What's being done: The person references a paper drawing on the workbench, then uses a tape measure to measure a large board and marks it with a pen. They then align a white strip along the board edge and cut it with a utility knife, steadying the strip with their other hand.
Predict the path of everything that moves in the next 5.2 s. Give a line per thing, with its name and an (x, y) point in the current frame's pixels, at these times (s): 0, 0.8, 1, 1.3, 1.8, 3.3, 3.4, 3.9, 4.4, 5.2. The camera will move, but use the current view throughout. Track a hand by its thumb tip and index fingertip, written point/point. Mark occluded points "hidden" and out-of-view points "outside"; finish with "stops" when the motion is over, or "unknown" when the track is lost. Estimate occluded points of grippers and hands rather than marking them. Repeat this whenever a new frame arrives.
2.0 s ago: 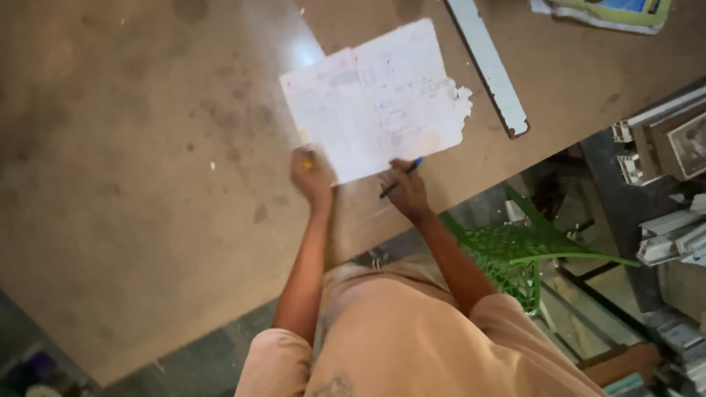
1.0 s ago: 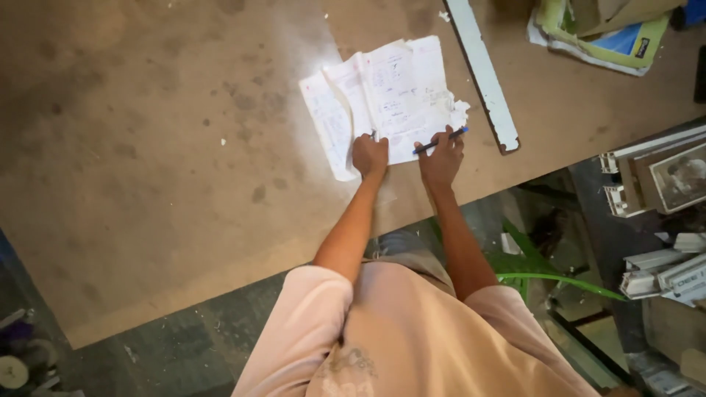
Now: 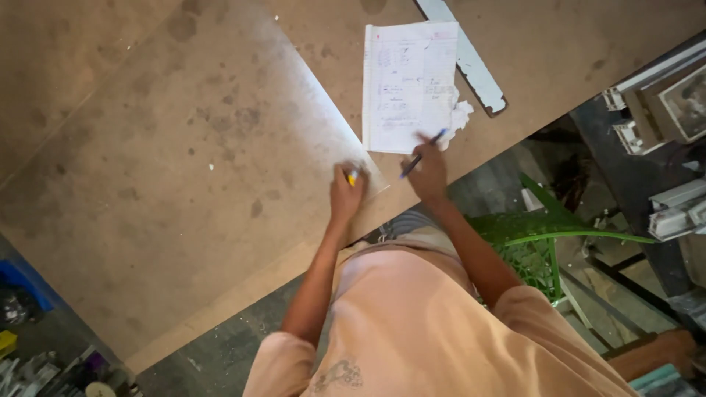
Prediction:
white paper notebook: (410, 87) (410, 87) (410, 87) (410, 87) (397, 90) (402, 108) stops
yellow tape measure: (352, 178) (352, 232) (331, 250) (312, 272) (315, 294) (338, 221) (337, 215) (330, 191) (331, 192) (375, 211)
black pen with blue end: (422, 154) (377, 215) (399, 189) (429, 171) (425, 113) (457, 157) (457, 157) (456, 157) (459, 158) (462, 156)
black and blue pen cap: (440, 135) (375, 191) (402, 173) (438, 155) (435, 86) (467, 138) (468, 138) (466, 137) (469, 137) (473, 136)
left hand: (360, 173)/(352, 169) (360, 233)/(353, 227) (341, 248)/(339, 242) (323, 266)/(321, 264) (318, 286)/(322, 286) (328, 203)/(334, 205) (327, 196)/(334, 198) (322, 176)/(328, 178) (322, 178)/(330, 180) (368, 202)/(373, 208)
right hand: (402, 161)/(416, 153) (365, 225)/(372, 217) (387, 189)/(390, 190) (410, 171)/(424, 168) (400, 116)/(414, 106) (439, 163)/(446, 152) (438, 162)/(446, 152) (436, 160)/(444, 149) (439, 160)/(446, 149) (442, 156)/(451, 149)

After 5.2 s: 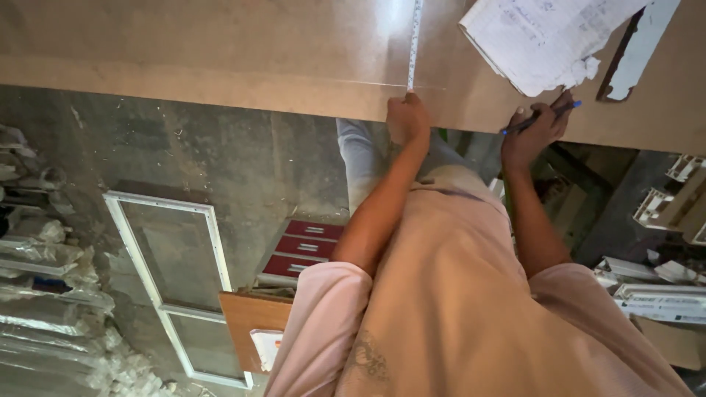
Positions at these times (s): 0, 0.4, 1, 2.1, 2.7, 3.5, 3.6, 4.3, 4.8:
white paper notebook: (546, 35) (546, 35) (546, 35) (575, 3) (553, 18) (555, 12) stops
yellow tape measure: (408, 105) (404, 107) (401, 107) (333, 135) (321, 162) (317, 176) (315, 176) (299, 173) (306, 175)
black pen with blue end: (539, 118) (538, 119) (538, 122) (540, 3) (535, 63) (536, 56) stops
black and blue pen cap: (571, 106) (569, 109) (568, 112) outside (571, 52) (571, 39) stops
left hand: (410, 89)/(407, 101) (408, 91)/(405, 105) (407, 92)/(405, 106) (331, 118)/(338, 123) (322, 148)/(328, 154) (319, 159)/(324, 165) (317, 159)/(322, 165) (301, 159)/(305, 164) (309, 157)/(311, 173)
right hand: (522, 101)/(536, 101) (522, 105)/(534, 106) (521, 107)/(536, 104) (504, 13)/outside (499, 64)/(531, 56) (501, 62)/(533, 49) stops

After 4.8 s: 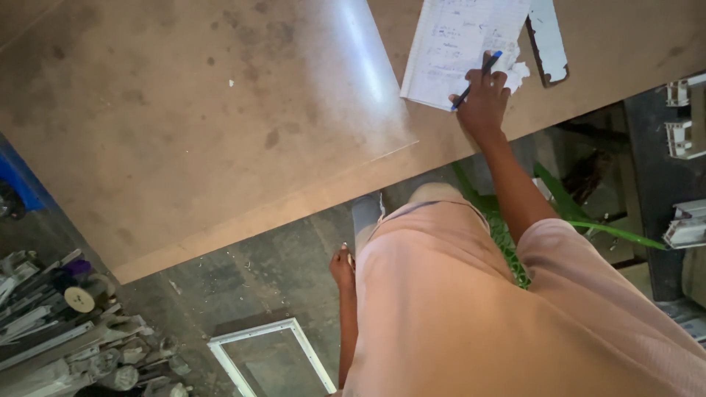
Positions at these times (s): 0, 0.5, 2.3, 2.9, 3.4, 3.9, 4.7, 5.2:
yellow tape measure: (347, 256) (339, 231) (136, 255) (125, 269) (147, 255) (186, 237) (190, 234) (181, 239)
black pen with blue end: (475, 82) (354, 209) hidden (239, 224) (252, 228) (261, 224) stops
black and blue pen cap: (494, 58) (344, 190) hidden (248, 220) (261, 225) (270, 223) stops
left hand: (344, 240)/(351, 252) (344, 229)/(331, 214) (139, 249)/(136, 251) (133, 265)/(131, 262) (160, 249)/(160, 247) (199, 233)/(195, 232) (204, 231)/(201, 230) (192, 237)/(189, 235)
right hand: (452, 98)/(469, 78) (348, 227)/(354, 218) unknown

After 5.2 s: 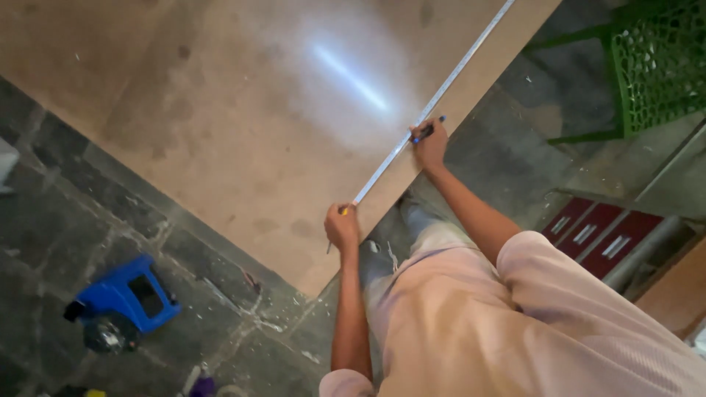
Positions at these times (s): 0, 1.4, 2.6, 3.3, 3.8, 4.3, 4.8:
yellow tape measure: (344, 212) (288, 305) (291, 305) (292, 303) (293, 302) (290, 305) (287, 308)
black pen with blue end: (427, 130) hidden hidden (314, 248) (287, 230) (323, 279) (329, 298)
black and blue pen cap: (440, 120) hidden hidden (305, 237) hidden hidden hidden
left hand: (352, 206)/(347, 209) (294, 291)/(286, 294) (293, 289)/(287, 294) (296, 288)/(287, 292) (297, 287)/(287, 292) (291, 294)/(285, 293) (290, 297)/(283, 296)
right hand: (413, 122)/(421, 125) (449, 124)/(447, 128) (382, 301)/(386, 306) (313, 253)/(313, 235) (285, 245)/(291, 227) (326, 280)/(322, 274) (316, 298)/(318, 289)

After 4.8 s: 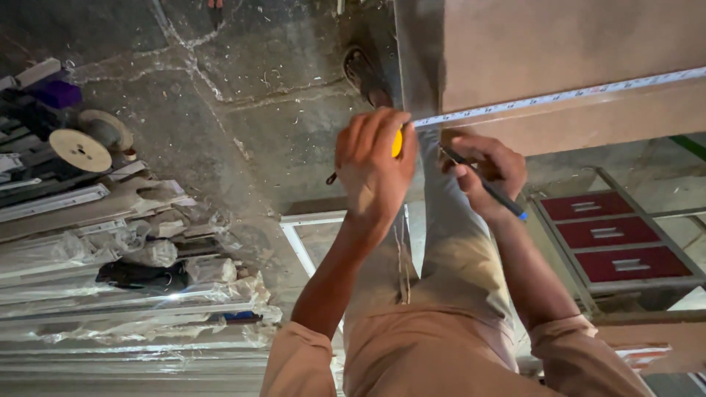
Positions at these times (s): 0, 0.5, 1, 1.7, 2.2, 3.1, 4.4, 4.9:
yellow tape measure: (395, 142) (397, 145) (397, 147) (396, 149) (395, 148) (394, 147) (392, 17) outside
black pen with blue end: (483, 182) (473, 178) (464, 179) (462, 176) (459, 176) (478, 183) (592, 151) outside
right hand: (460, 165)/(459, 146) (441, 152)/(454, 151) (435, 151)/(447, 150) (432, 147)/(443, 148) (429, 149)/(441, 148) (437, 157)/(446, 158) (558, 119)/(561, 123) outside

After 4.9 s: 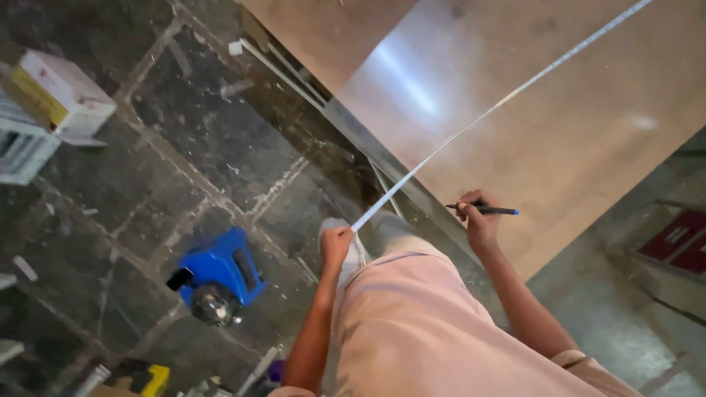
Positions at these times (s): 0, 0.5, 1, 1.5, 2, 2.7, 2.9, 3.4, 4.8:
yellow tape measure: (347, 234) (297, 228) (320, 201) (332, 177) (332, 158) (324, 159) (332, 153) (345, 123) (366, 117)
black pen with blue end: (483, 210) (422, 216) (433, 217) (480, 184) (475, 179) (445, 156) (413, 133) (404, 68) (420, 68)
left hand: (352, 231)/(348, 233) (305, 221)/(308, 222) (329, 191)/(333, 195) (339, 165)/(340, 167) (337, 151)/(339, 153) (330, 152)/(329, 153) (338, 143)/(337, 144) (350, 123)/(349, 122) (372, 112)/(371, 115)
right hand: (464, 206)/(467, 205) (399, 208)/(401, 209) (414, 205)/(415, 207) (462, 178)/(463, 180) (457, 173)/(458, 174) (427, 154)/(429, 160) (400, 125)/(403, 123) (392, 64)/(402, 51) (409, 63)/(414, 53)

